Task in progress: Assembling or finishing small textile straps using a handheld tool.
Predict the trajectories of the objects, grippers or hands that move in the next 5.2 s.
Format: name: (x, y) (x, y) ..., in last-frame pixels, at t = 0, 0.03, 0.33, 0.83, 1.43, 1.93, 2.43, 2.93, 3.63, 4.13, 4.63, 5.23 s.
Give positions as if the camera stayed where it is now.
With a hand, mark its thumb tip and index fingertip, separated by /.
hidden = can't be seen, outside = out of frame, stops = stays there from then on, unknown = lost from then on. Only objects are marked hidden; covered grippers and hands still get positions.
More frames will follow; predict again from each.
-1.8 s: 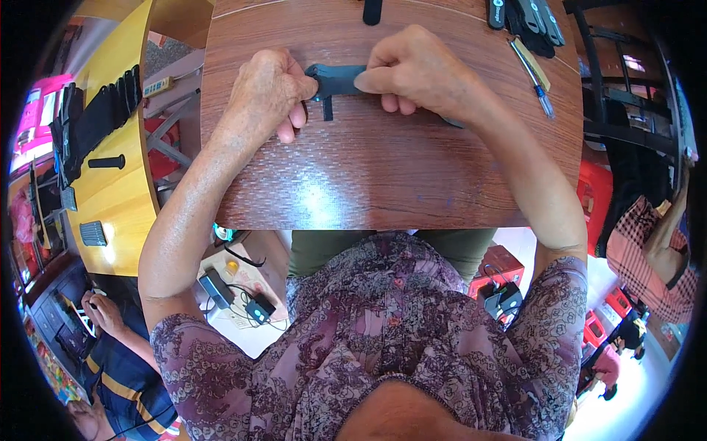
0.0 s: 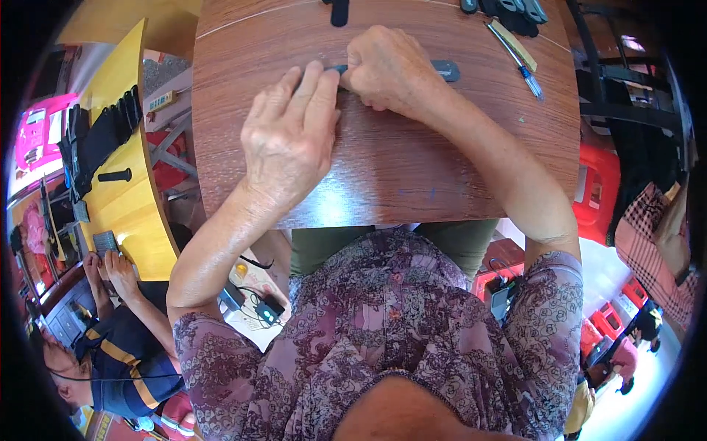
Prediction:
gray hook-and-loop strap with white logo: (359, 79) (355, 79) (358, 75) (363, 74) (377, 75) (374, 79) (372, 80) stops
left hand: (318, 109)/(319, 71) (325, 111)/(328, 73) (327, 115)/(325, 78) (329, 107)/(330, 72) (328, 112)/(341, 77) (328, 116)/(342, 82) (328, 119)/(341, 84) stops
right hand: (354, 74)/(362, 70) (354, 75)/(362, 70) (352, 75)/(365, 76) (388, 80)/(398, 81) (442, 78)/(446, 87) (445, 80)/(448, 90) (451, 83)/(448, 88) (455, 84)/(456, 69) (456, 83)/(458, 57) stops

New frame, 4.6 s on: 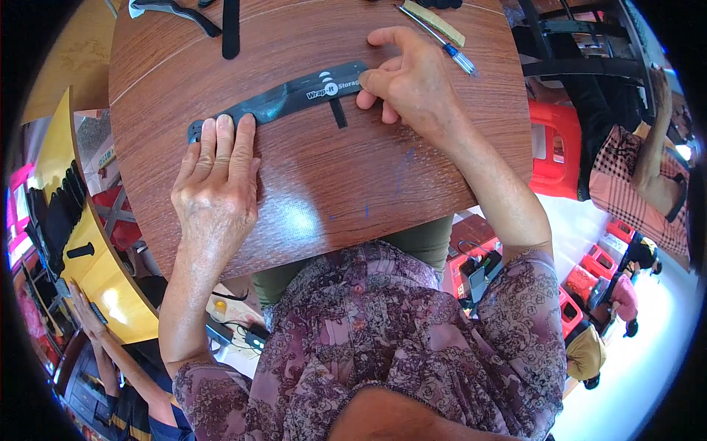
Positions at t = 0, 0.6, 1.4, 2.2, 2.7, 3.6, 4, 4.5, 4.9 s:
gray hook-and-loop strap with black backing: (231, 20) (231, 20) (231, 20) (231, 20) outside outside (286, 38) (321, 24) outside
curved gray and black strap: (183, 12) (183, 12) (183, 12) (183, 12) (183, 12) (210, 14) (234, 17) (250, 15) (282, 13)
left hand: (244, 159)/(245, 118) (246, 157)/(246, 119) (255, 155)/(245, 115) (222, 105)/(206, 82) outside outside (265, 48)/(280, 49) (241, 38)/(273, 4) (249, 30)/(285, 1)
right hand: (373, 77)/(376, 46) (374, 78)/(375, 45) (313, 166)/(314, 89) (374, 103)/(379, 60) (370, 110)/(371, 72) (389, 93)/(391, 64) (303, 34)/(300, 9) (314, 30)/(305, 21) (389, 6)/outside

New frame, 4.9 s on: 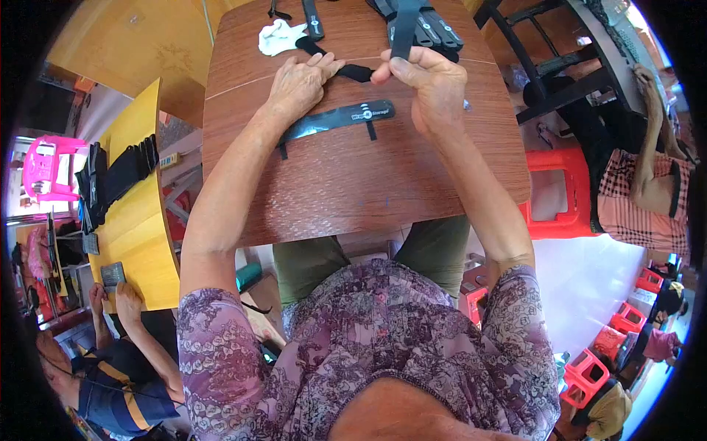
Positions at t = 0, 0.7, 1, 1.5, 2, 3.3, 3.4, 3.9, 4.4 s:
gray hook-and-loop strap with black backing: (401, 50) (406, 46) (388, 61) (394, 63) (436, 55) (444, 34) (451, 35) (433, 42) (443, 35)
curved gray and black strap: (337, 66) (356, 73) (344, 65) (352, 71) (364, 69) (365, 62) (366, 57) (360, 62) (361, 63)
crumpled white cloth: (279, 37) (279, 37) (279, 37) (279, 37) (279, 37) (279, 37) (293, 37) (283, 68) (283, 68)
left hand: (315, 75)/(339, 59) (366, 84)/(376, 66) (358, 72)/(362, 65) (361, 82)/(364, 72) (368, 65)/(369, 58) (389, 74)/(390, 70) (386, 67)/(381, 71) (390, 62)/(382, 62) (405, 56)/(398, 61)
right hand: (393, 60)/(387, 54) (404, 44)/(396, 44) (387, 64)/(378, 67) (397, 76)/(389, 79) (435, 53)/(425, 53) (446, 33)/(436, 34) (450, 35)/(439, 36) (432, 45)/(424, 47) (442, 37)/(432, 35)

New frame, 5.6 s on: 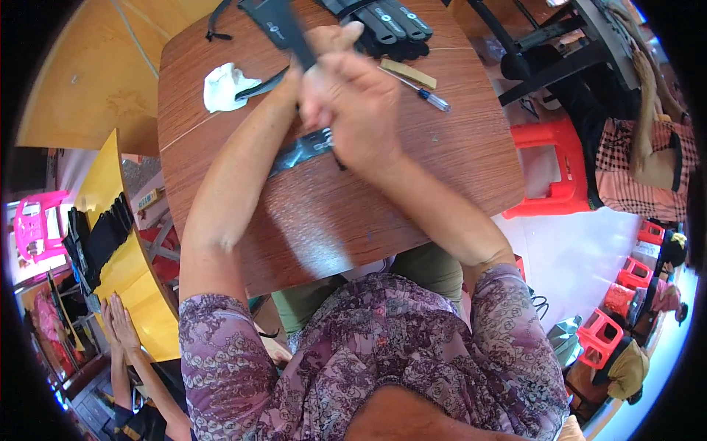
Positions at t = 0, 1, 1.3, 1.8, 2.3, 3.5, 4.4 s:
gray hook-and-loop strap with black backing: (307, 61) (297, 197) (311, 220) (293, 197) (288, 195) (288, 182) (288, 180)
curved gray and black strap: (282, 77) hidden hidden hidden hidden (269, 85) (269, 85)
left hand: (341, 26)/(335, 53) (249, 193)/(248, 193) (255, 225)/(255, 225) (243, 212)/(243, 210) (236, 207)/(239, 203) (233, 193)/(237, 204) (231, 190)/(235, 201)
right hand: (309, 70)/(298, 80) (298, 204)/(308, 203) (282, 233)/(293, 234) (257, 205)/(269, 206) (251, 201)/(261, 201) (251, 183)/(259, 185) (250, 181)/(260, 184)

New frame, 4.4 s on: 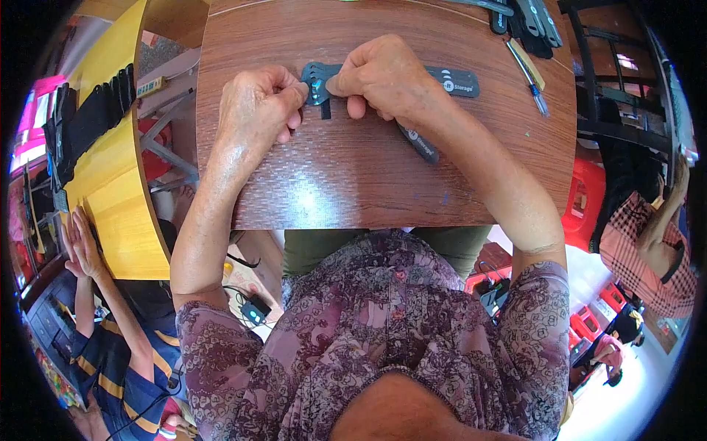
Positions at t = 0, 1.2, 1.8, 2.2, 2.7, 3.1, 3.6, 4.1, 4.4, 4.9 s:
left hand: (301, 86)/(298, 102) (302, 85)/(300, 104) (303, 86)/(300, 103) (303, 86)/(299, 103) (289, 87)/(297, 96) (291, 101)/(294, 89) (293, 97)/(297, 90) (300, 98)/(296, 95) (301, 92)/(295, 95) (299, 88)/(294, 91)

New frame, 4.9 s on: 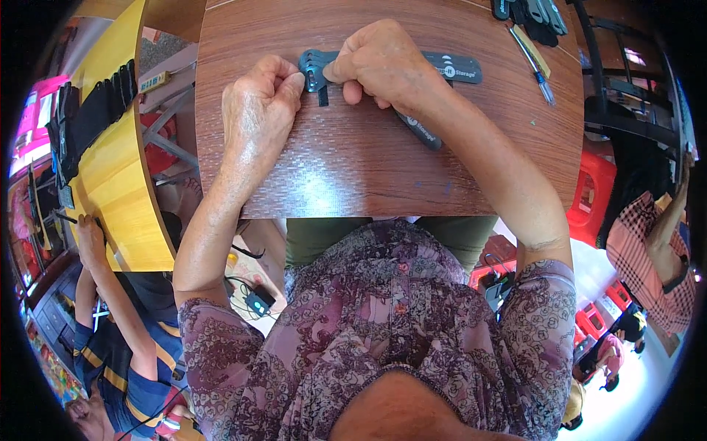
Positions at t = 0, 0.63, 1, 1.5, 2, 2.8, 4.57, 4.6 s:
gray hook-and-loop strap with black backing: (381, 94) (381, 95) (381, 95) (382, 94) (384, 93) (393, 81) stops
right hand: (329, 78)/(342, 83) (331, 79)/(341, 83) (331, 79)/(341, 84) (330, 78)/(340, 81) (325, 71)/(342, 81) (453, 94)/(455, 102) (470, 91)/(472, 77) (470, 91)/(473, 75)

